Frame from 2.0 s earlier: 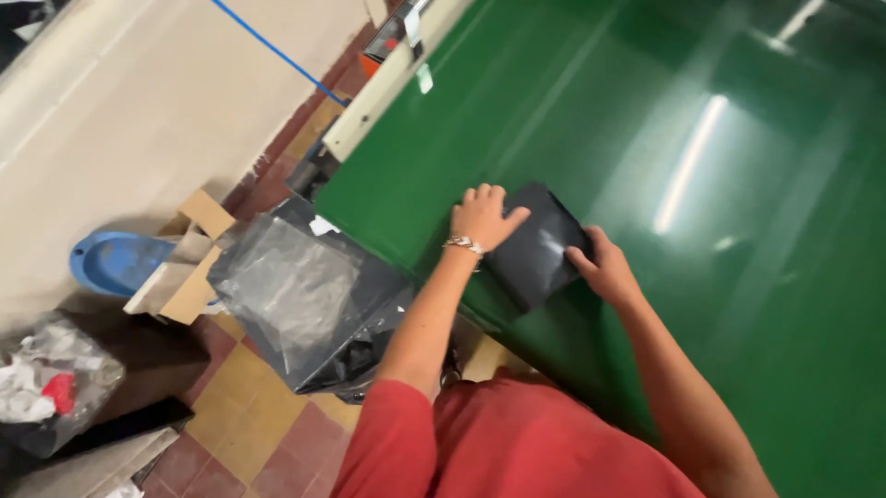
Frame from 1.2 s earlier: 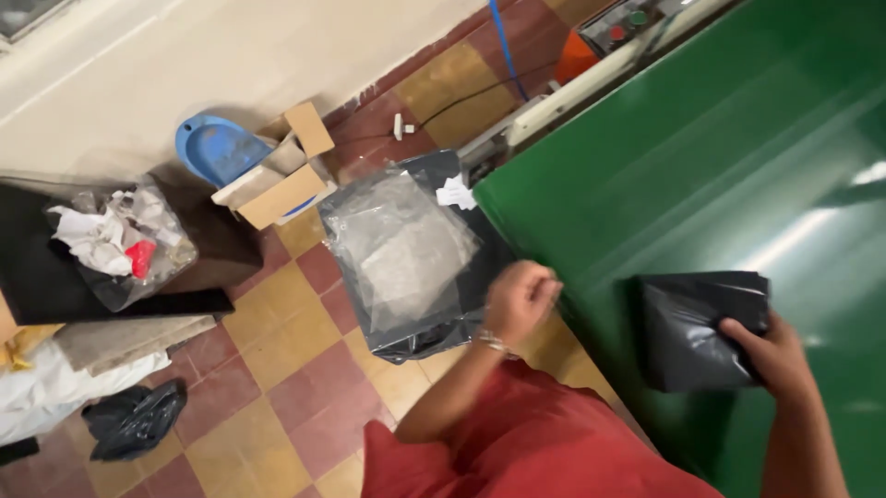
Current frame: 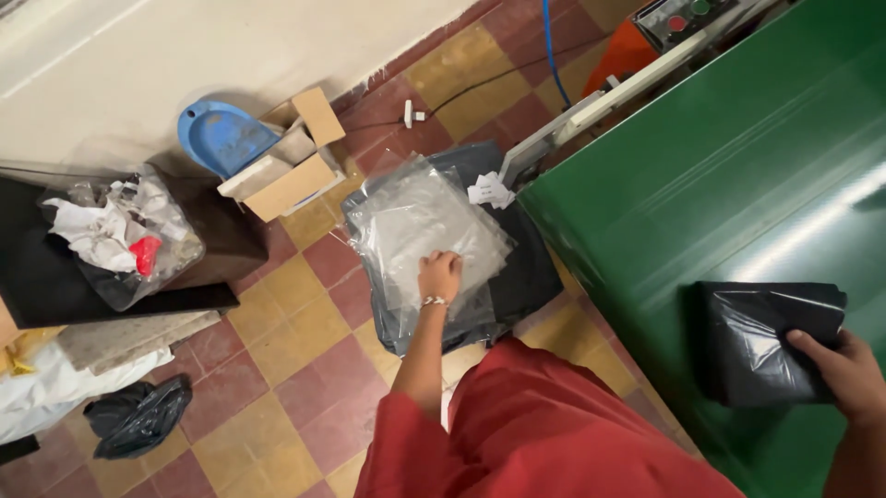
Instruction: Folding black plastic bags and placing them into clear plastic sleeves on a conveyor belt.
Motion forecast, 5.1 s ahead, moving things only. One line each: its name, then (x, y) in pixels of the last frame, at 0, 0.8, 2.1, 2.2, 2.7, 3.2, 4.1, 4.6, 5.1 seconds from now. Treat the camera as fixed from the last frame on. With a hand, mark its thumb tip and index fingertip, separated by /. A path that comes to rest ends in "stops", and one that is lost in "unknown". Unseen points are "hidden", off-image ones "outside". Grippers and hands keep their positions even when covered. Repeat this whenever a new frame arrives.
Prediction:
folded black plastic bags: (773, 343) (775, 382) (801, 335) (817, 338) (853, 339) (849, 336) (815, 370) (884, 386) outside
clear plastic sleeve: (426, 232) (546, 239) (738, 392) (745, 390) (762, 389) (768, 393) (765, 391) (796, 387) outside
clear plastic sleeve: hidden hidden hidden hidden hidden hidden hidden (750, 392) (841, 399)
left hand: (457, 260)/(459, 262) (622, 239)/(626, 238) (713, 391)/(678, 357) (680, 384)/(654, 374) (681, 416)/(683, 410) (692, 421)/(697, 416) (804, 409)/(814, 421) (814, 342)/(839, 351) outside
right hand: (792, 332)/(799, 327) (809, 382)/(813, 365) (841, 340)/(845, 338) (858, 342)/(866, 342) outside outside (872, 350)/(845, 324) outside outside

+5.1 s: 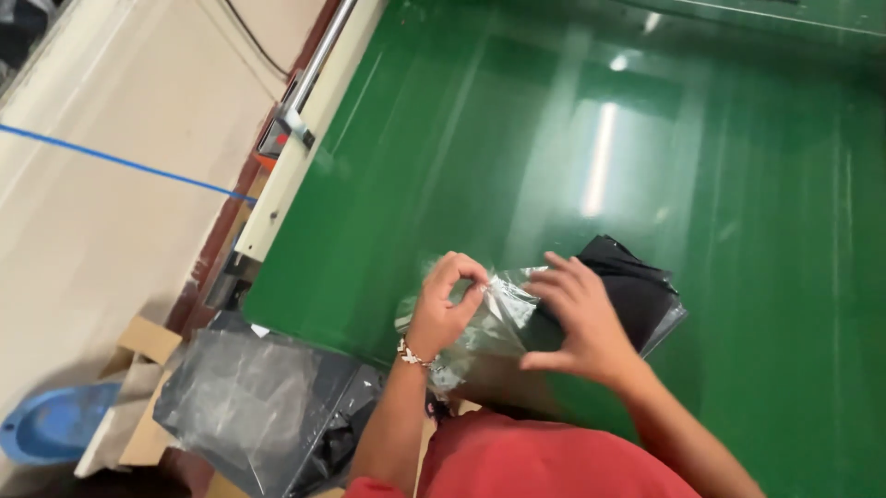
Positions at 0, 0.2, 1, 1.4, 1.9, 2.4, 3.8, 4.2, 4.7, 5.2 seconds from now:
folded black plastic bags: (631, 293) (631, 293) (631, 293) (631, 293) (631, 293) (631, 293) (629, 300) (649, 308) (602, 339) (605, 362)
clear plastic sleeve: (482, 325) (486, 323) (358, 419) (314, 402) (375, 306) (417, 283) (417, 283) (417, 283) (417, 283) (419, 266)
clear plastic sleeve: (454, 336) (465, 329) (359, 426) (305, 418) (261, 382) (248, 391) hidden hidden hidden hidden
left hand: (482, 282)/(484, 281) (475, 266)/(468, 255) (334, 369)/(321, 358) (262, 382)/(256, 374) (218, 405)/(215, 406) (205, 398)/(185, 405) (613, 266)/(584, 254) (654, 280)/(621, 253) (490, 321)/(456, 292) (465, 264)/(477, 276)
right hand: (521, 364)/(529, 290) (496, 320)/(501, 320) (337, 385)/(372, 376) (306, 363)/(317, 356) (395, 253)/(394, 248) (509, 232)/(522, 210) (674, 295)/(687, 297) (679, 306)/(688, 272) (623, 335)/(621, 312) (630, 364)/(632, 355)

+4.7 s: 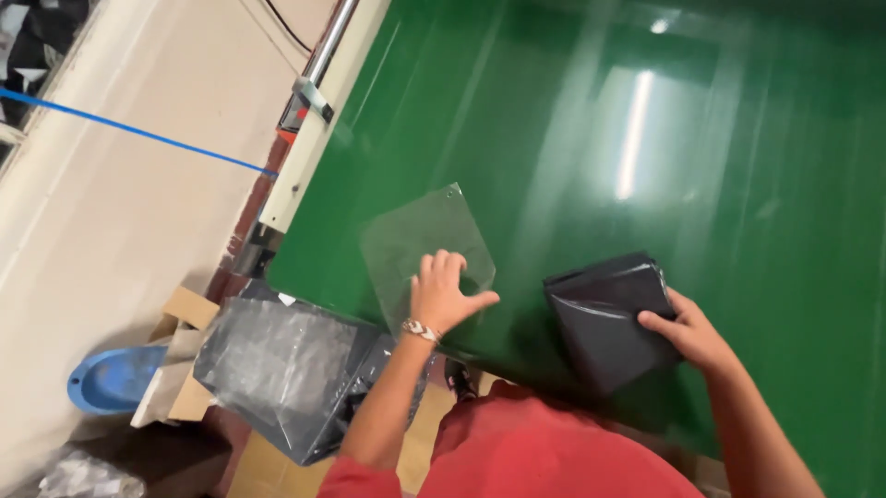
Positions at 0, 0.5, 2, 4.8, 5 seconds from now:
folded black plastic bags: (615, 320) (617, 343) (478, 344) (532, 215) (530, 213)
clear plastic sleeve: (422, 252) (429, 246) (437, 252) hidden (545, 229)
small white paper label: hidden hidden hidden (303, 294) (257, 288)
left hand: (499, 300)/(466, 271) (475, 244)/(487, 255) (494, 301)/(496, 293) (298, 296)/(300, 296) (255, 300)/(251, 287)
right hand: (636, 317)/(635, 293) (642, 345)/(645, 336) (486, 328)/(510, 303) unknown

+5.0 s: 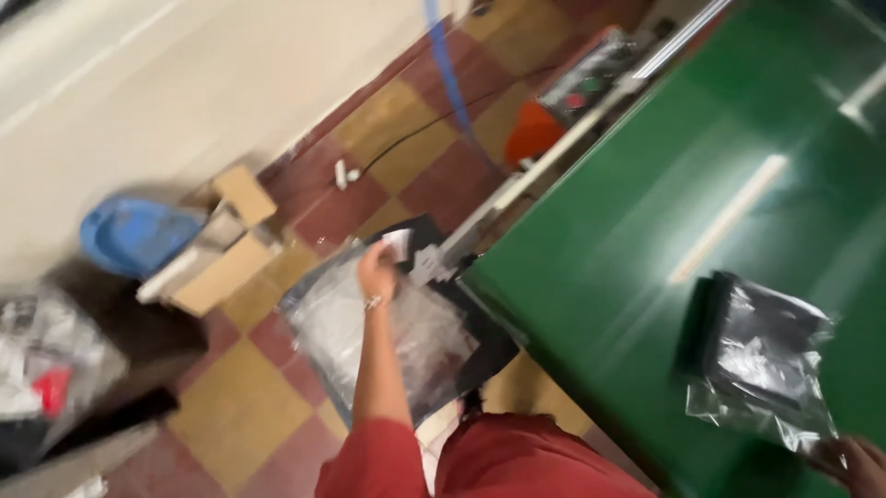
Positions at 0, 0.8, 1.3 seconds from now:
folded black plastic bags: (766, 343) (819, 355) (782, 332)
clear plastic sleeve: (763, 364) (823, 378) (781, 356)
small white paper label: (396, 245) (745, 494) (728, 453)
left hand: (388, 255)/(390, 240) (765, 490)/(766, 482) (702, 391)/(729, 376)
right hand: (828, 434)/(822, 441) outside/(745, 490) (738, 474)/(739, 469)

